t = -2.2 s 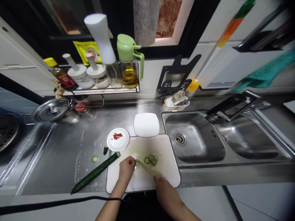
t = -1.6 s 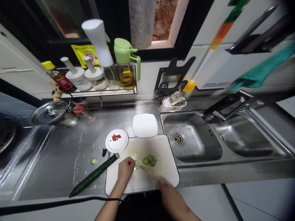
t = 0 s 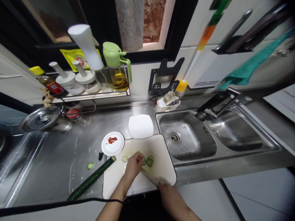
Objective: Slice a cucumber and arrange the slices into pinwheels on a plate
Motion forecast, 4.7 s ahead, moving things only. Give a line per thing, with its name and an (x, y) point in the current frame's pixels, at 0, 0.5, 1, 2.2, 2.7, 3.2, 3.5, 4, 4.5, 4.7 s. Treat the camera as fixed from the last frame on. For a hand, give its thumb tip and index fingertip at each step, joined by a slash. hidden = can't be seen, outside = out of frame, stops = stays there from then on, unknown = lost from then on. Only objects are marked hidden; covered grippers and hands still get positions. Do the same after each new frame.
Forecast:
kitchen knife with black handle: (152, 181) (152, 178) (150, 175) hidden (153, 180) (154, 182) (154, 182) (154, 181) (154, 180) (153, 178)
cucumber slice: (143, 162) (137, 165) (137, 165) (136, 165) (126, 158) stops
cucumber slice: hidden (143, 162) (143, 162) (143, 162) (143, 162) (143, 162) (143, 162) (143, 162) (139, 164) (137, 165)
left hand: (141, 160)/(142, 160) (135, 164)/(135, 161) (132, 165)/(132, 161) (131, 164)/(132, 161) (125, 159)/(126, 156) (140, 163)/(140, 163) (139, 163)/(141, 163) (139, 161)/(141, 163) (135, 163)/(137, 165) (132, 165)/(135, 163)
right hand: (167, 192)/(159, 189) (169, 190)/(161, 189) (164, 186)/(156, 183) unknown

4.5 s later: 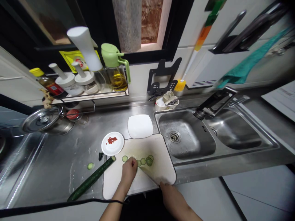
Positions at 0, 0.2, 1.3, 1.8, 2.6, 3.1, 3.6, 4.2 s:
kitchen knife with black handle: (153, 179) (153, 177) (149, 173) (151, 178) (152, 179) (153, 180) (153, 180) (151, 171)
cucumber slice: (139, 163) (137, 164) (136, 164) (135, 163) (125, 158) stops
left hand: (135, 162)/(137, 164) (132, 165)/(135, 163) (132, 164)/(134, 166) (131, 163)/(133, 166) (139, 162)/(139, 160) (141, 163)/(142, 162) (137, 162)/(138, 163) (134, 162)/(136, 164)
right hand: (168, 190)/(160, 187) (169, 190)/(161, 188) (159, 184)/(153, 181) (166, 190)/(157, 184) (166, 191)/(158, 188) (165, 191)/(159, 188) (168, 192)/(160, 189) (162, 184)/(156, 181)

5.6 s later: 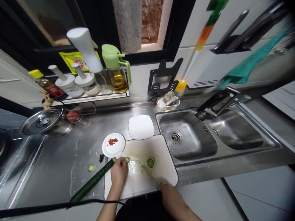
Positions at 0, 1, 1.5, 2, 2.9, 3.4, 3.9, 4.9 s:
cucumber slice: (151, 163) (151, 163) (151, 162) (140, 166) (139, 166) (139, 166) (137, 165) (126, 160)
left hand: (124, 161)/(125, 160) (146, 164)/(150, 163) (147, 165)/(150, 164) (139, 165)/(140, 166) (134, 166)/(136, 165) (134, 166)/(136, 165) (132, 165)/(133, 163) (148, 164)/(149, 162)
right hand: (168, 191)/(160, 186) (166, 192)/(160, 187) (167, 191)/(161, 187) (171, 192)/(165, 192) (162, 189)/(156, 185) (161, 191)/(154, 183) (167, 192)/(161, 191) (167, 194)/(160, 191)

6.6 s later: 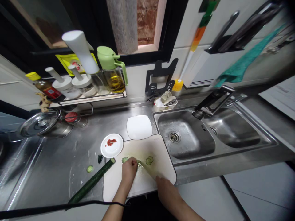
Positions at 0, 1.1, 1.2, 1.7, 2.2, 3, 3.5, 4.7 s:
kitchen knife with black handle: (152, 173) (153, 177) (153, 177) (153, 177) (154, 179) (155, 179) (152, 170) (152, 176)
cucumber slice: (139, 163) (135, 161) (130, 160) (127, 160) (125, 160) (125, 160) (125, 160) hidden
cucumber slice: (148, 161) (148, 161) (148, 161) (148, 161) (149, 161) (142, 161) (139, 161) (135, 160)
left hand: (134, 163)/(137, 164) (131, 162)/(132, 160) (127, 161)/(128, 160) (135, 159)/(135, 157) (145, 162)/(147, 161) (138, 162)/(139, 160) (135, 161)/(137, 163) (132, 159)/(133, 162)

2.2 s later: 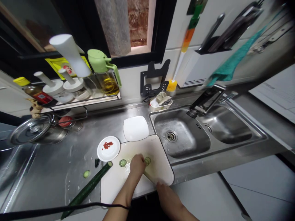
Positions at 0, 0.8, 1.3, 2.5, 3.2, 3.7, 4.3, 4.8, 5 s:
kitchen knife with black handle: (152, 180) (153, 180) (149, 171) (150, 177) (151, 177) (152, 178) (152, 178) (152, 176) (152, 175)
cucumber slice: (147, 162) (139, 163) (136, 163) (132, 161) (126, 162) (122, 162) stops
cucumber slice: (148, 160) (148, 160) (148, 160) (148, 160) (148, 160) (150, 160) (144, 161) (139, 161) (139, 161)
left hand: (143, 163)/(144, 162) (135, 163)/(137, 161) (132, 163)/(134, 164) (129, 161)/(130, 163) (133, 159)/(133, 157) (148, 158)/(150, 158) (149, 159)/(151, 160) (136, 160)/(137, 162) (135, 161)/(136, 163)
right hand: (162, 189)/(157, 188) (167, 191)/(160, 192) (160, 184)/(154, 181) (163, 187)/(157, 187) (162, 188)/(157, 187) (162, 190)/(157, 186) (163, 188)/(157, 185) (165, 187)/(159, 186) (167, 187)/(159, 184)

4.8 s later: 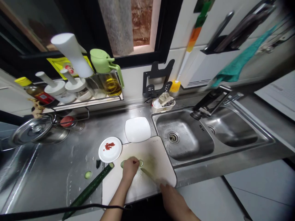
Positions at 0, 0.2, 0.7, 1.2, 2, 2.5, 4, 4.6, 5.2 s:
kitchen knife with black handle: (153, 179) (154, 178) (151, 173) (150, 173) (153, 177) (153, 177) (163, 154) (164, 154) (167, 168)
cucumber slice: (141, 163) (140, 163) (140, 163) (140, 163) (126, 163) (124, 164) (124, 164) (124, 164) hidden
left hand: (137, 162)/(139, 164) (136, 163)/(138, 165) (136, 163)/(138, 165) (136, 163)/(138, 165) (124, 164)/(125, 166) (121, 167)/(121, 164) (122, 176)/(125, 172) (122, 177)/(124, 173) (131, 138)/(127, 138)
right hand: (167, 191)/(161, 189) (169, 191)/(161, 187) (164, 185)/(156, 177) (161, 185)/(155, 178) (165, 189)/(157, 180) (166, 189)/(158, 179) (164, 166)/(162, 155) (163, 164)/(161, 155) (154, 133)/(152, 133)

